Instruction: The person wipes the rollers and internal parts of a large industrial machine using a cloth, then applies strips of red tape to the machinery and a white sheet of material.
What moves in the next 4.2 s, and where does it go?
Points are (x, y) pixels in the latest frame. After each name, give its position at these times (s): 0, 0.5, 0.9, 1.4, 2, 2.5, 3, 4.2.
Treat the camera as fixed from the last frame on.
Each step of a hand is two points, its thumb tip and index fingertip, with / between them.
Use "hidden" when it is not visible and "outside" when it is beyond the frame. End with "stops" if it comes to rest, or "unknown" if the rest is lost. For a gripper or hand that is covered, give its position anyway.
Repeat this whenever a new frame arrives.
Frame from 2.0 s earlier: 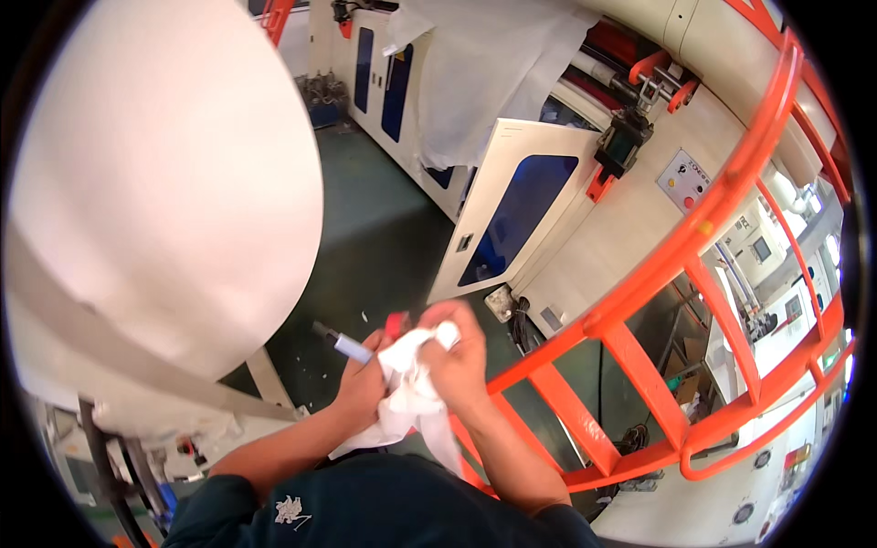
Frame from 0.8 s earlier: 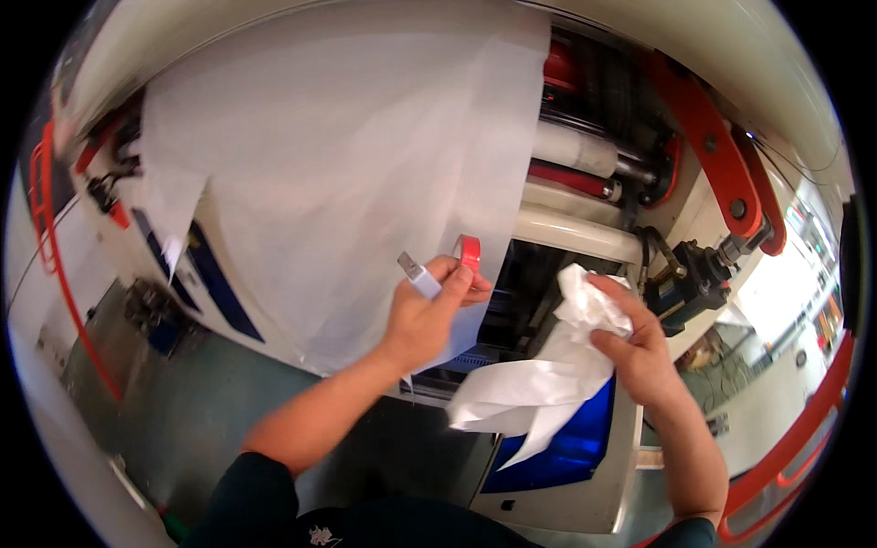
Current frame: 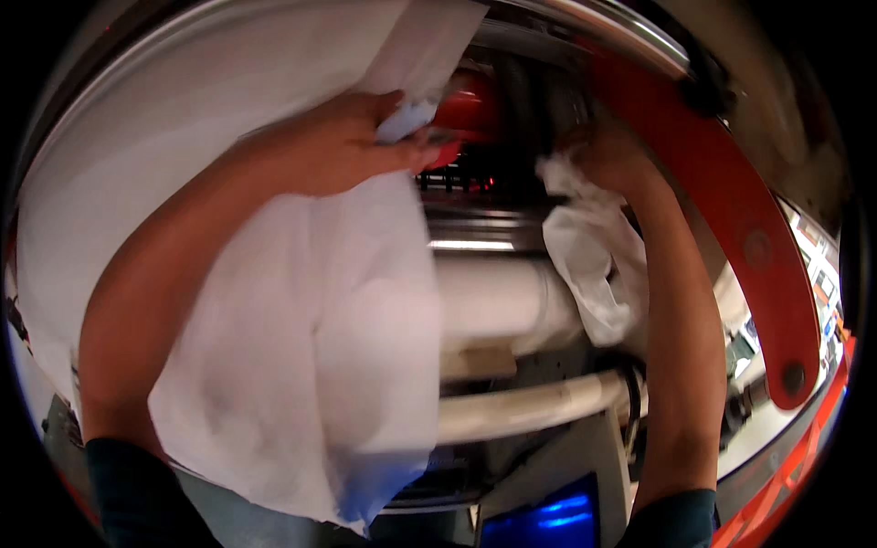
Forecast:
crumpled white wiping cloth: (596, 253) (619, 243) (598, 213) (531, 214) (532, 223) (531, 216) (531, 202) (526, 222)
roll of red tape: (438, 151) (310, 160) (273, 117) (302, 123) (291, 131) (292, 135) (282, 133) (281, 144)
pale blue utility knife: (406, 121) (299, 235) (262, 170) (301, 180) (296, 184) (300, 194) (296, 192) (279, 203)
large white sheet of material: (267, 274) (217, 295) (202, 273) (236, 293) (242, 309) (239, 311) (241, 318) (225, 298)
left hand: (421, 147)/(401, 152) (292, 196)/(291, 182) (272, 120)/(278, 102) (278, 148)/(305, 122) (269, 152)/(276, 139) (268, 158)/(270, 148) (262, 160)/(268, 145) (273, 164)/(278, 148)
right hand: (582, 158)/(560, 141) (595, 190)/(575, 173) (567, 153)/(553, 132) (496, 177)/(491, 171) (502, 199)/(498, 200) (500, 181)/(499, 176) (495, 173)/(494, 169) (496, 191)/(495, 188)

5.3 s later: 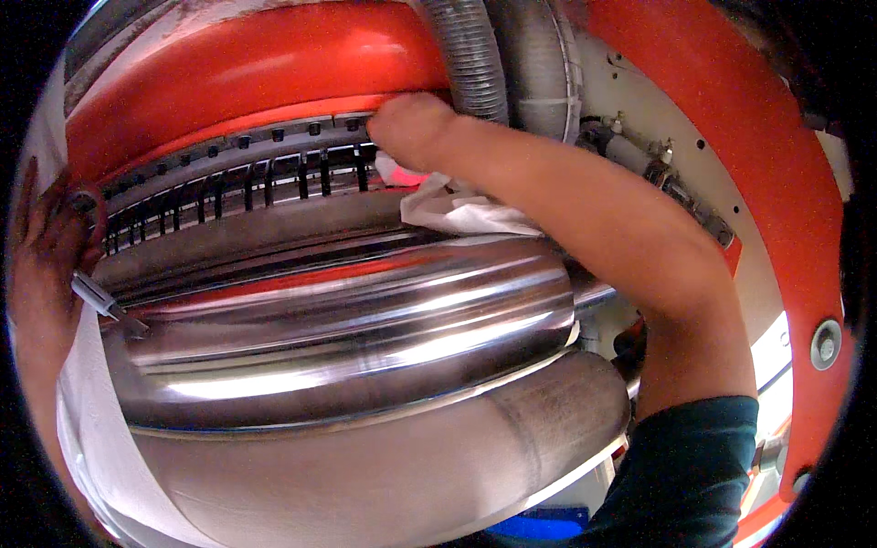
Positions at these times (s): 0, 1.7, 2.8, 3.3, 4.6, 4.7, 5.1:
crumpled white wiping cloth: (441, 205) outside outside outside (648, 416) (646, 404) (584, 423)
roll of red tape: (86, 222) (76, 232) outside outside outside outside outside
pale blue utility knife: (100, 299) (65, 287) outside hidden outside outside outside
large white sheet of material: (90, 404) (173, 461) hidden hidden (136, 481) stops
left hand: (79, 245)/(88, 212) (59, 268)/(69, 244) outside unknown

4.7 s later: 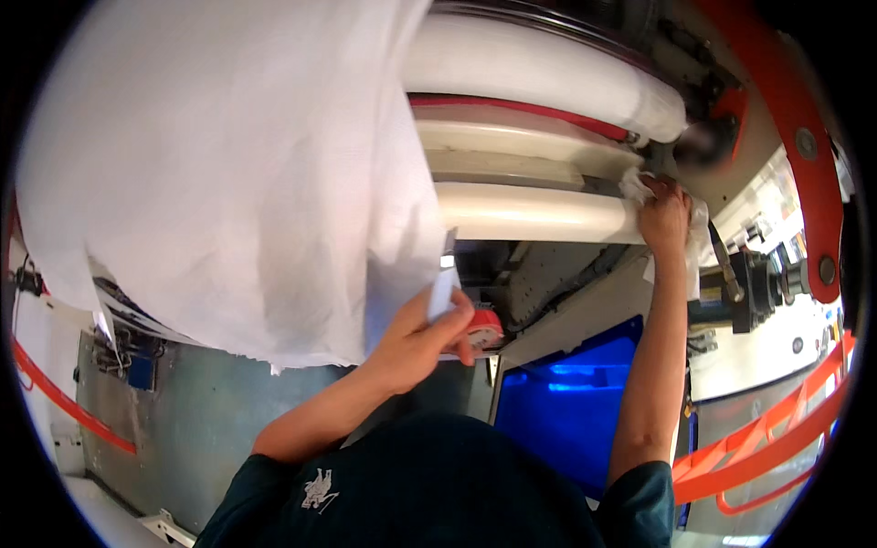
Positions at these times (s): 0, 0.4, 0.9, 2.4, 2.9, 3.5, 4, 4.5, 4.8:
crumpled white wiping cloth: (689, 226) (650, 190) (671, 197) (671, 197) (671, 197) (671, 197) hidden hidden hidden
roll of red tape: (477, 329) (482, 324) (508, 320) (535, 312) (542, 346) (550, 480) (585, 542) (579, 535) (577, 527)
pale blue utility knife: (443, 284) (438, 269) (460, 268) (474, 281) (513, 342) (571, 488) (614, 536) (611, 525) (609, 520)
left hand: (463, 306)/(467, 315) (466, 301)/(475, 298) (479, 300)/(482, 292) (508, 311)/(522, 301) (527, 368)/(534, 338) (539, 477)/(542, 480) outside (577, 536)/(571, 545) (569, 530)/(571, 535)
right hand: (654, 200)/(646, 176) (673, 206)/(678, 181) (519, 332)/(532, 289) (543, 320)/(554, 291) (505, 359)/(527, 333) (543, 499)/(558, 467) (584, 544)/(591, 521) (580, 537)/(587, 515) (580, 530)/(587, 508)

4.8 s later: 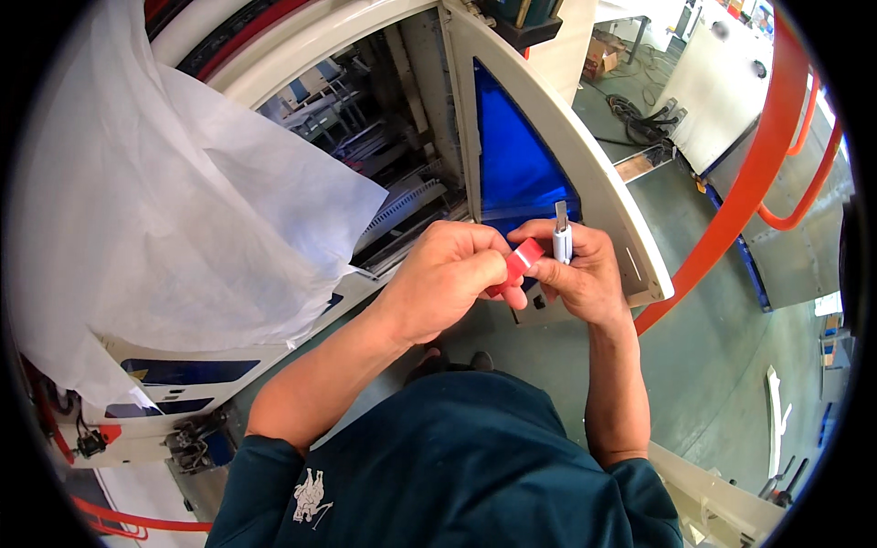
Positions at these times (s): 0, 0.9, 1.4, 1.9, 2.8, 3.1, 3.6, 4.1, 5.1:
roll of red tape: (517, 264) (484, 267) (476, 275) (474, 271) (470, 265) (466, 267) (465, 269) (449, 249) (442, 249)
pale blue utility knife: (562, 238) (525, 243) (512, 248) (512, 244) (502, 239) (499, 241) (499, 241) (540, 227) (475, 241)
left hand: (497, 267)/(515, 278) (461, 272)/(482, 282) (451, 286)/(468, 292) (458, 281)/(475, 287) (449, 275)/(472, 280) (447, 280)/(471, 282) (445, 295)/(472, 286) (461, 289)/(453, 263) (454, 282)/(450, 261)
right hand: (522, 266)/(516, 237) (490, 273)/(485, 251) (481, 281)/(479, 259) (479, 277)/(477, 255) (472, 274)/(471, 247) (472, 274)/(467, 251) (473, 276)/(467, 250) (492, 258)/(492, 229) (477, 252)/(474, 237)

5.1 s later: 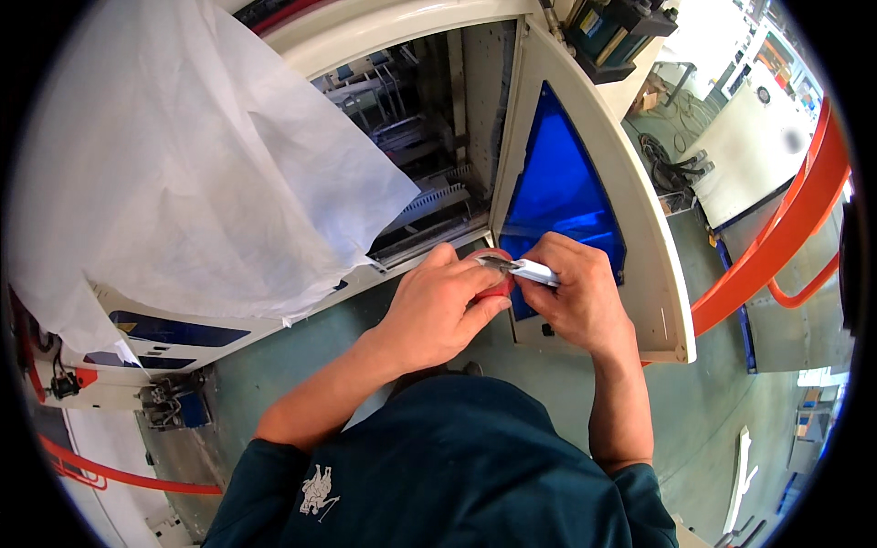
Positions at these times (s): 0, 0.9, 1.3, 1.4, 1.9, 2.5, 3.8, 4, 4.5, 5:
roll of red tape: (493, 273) (389, 189) (338, 96) (340, 92) (351, 92) (341, 87) (380, 113) (364, 96) (348, 91) (354, 98)
pale blue utility knife: (529, 271) (427, 169) (350, 47) (345, 42) (330, 35) (316, 41) (375, 49) (349, 36) (317, 46) (336, 3)
left hand: (499, 307)/(498, 286) (409, 203)/(395, 173) (354, 106)/(338, 81) (356, 98)/(341, 79) (359, 85)/(369, 81) (359, 98)/(358, 87) (393, 124)/(391, 109) (377, 98)/(377, 92) (353, 80)/(359, 78) (349, 80)/(359, 80)
right hand: (528, 282)/(529, 268) (431, 192)/(433, 183) (361, 64)/(365, 53) (357, 54)/(360, 43) (342, 38)/(339, 30) (341, 47)/(336, 33) (391, 60)/(388, 50) (363, 42)/(367, 34) (329, 45)/(333, 36) (339, 16)/(347, 8)

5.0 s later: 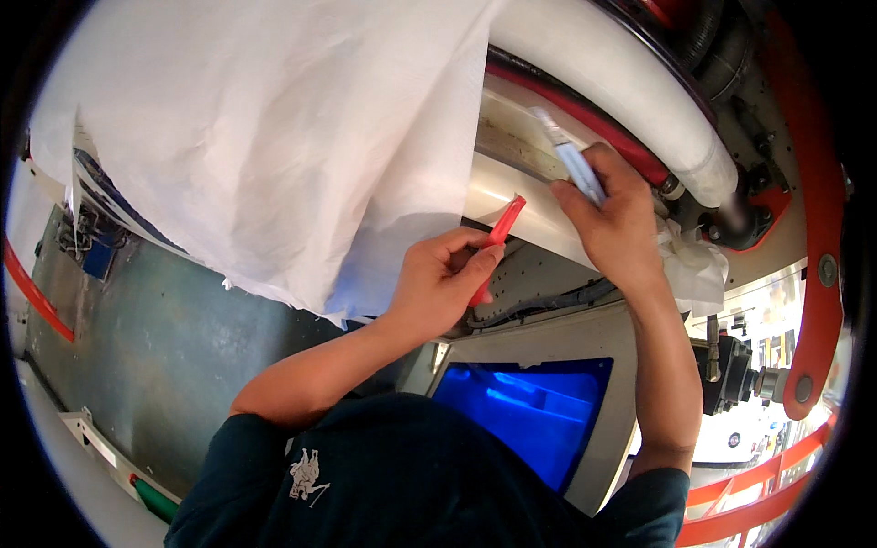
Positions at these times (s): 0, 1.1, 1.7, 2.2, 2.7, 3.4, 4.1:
roll of red tape: (480, 271) (474, 265) (464, 305) (493, 255) (432, 241) (404, 160) (359, 246)
pale blue utility knife: (574, 163) (564, 258) (581, 246) (440, 310) (356, 294) (285, 204) hidden
large white sheet of material: (281, 137) (281, 137) (281, 137) (281, 137) (281, 137) (281, 137) outside
small strip of red tape: hidden hidden (509, 210) (509, 210) (511, 211) (561, 225) (655, 32)
left hand: (495, 252)/(500, 251) (491, 244)/(491, 252) (479, 308)/(482, 289) (452, 309)/(491, 242) (351, 291)/(419, 230) (321, 211)/(392, 163) (344, 245)/(343, 223)
right hand: (563, 186)/(576, 181) (572, 279)/(579, 260) (573, 295)/(577, 269) (454, 340)/(475, 312) (531, 224)/(529, 198) (579, 235)/(580, 225) (660, 37)/(657, 31)

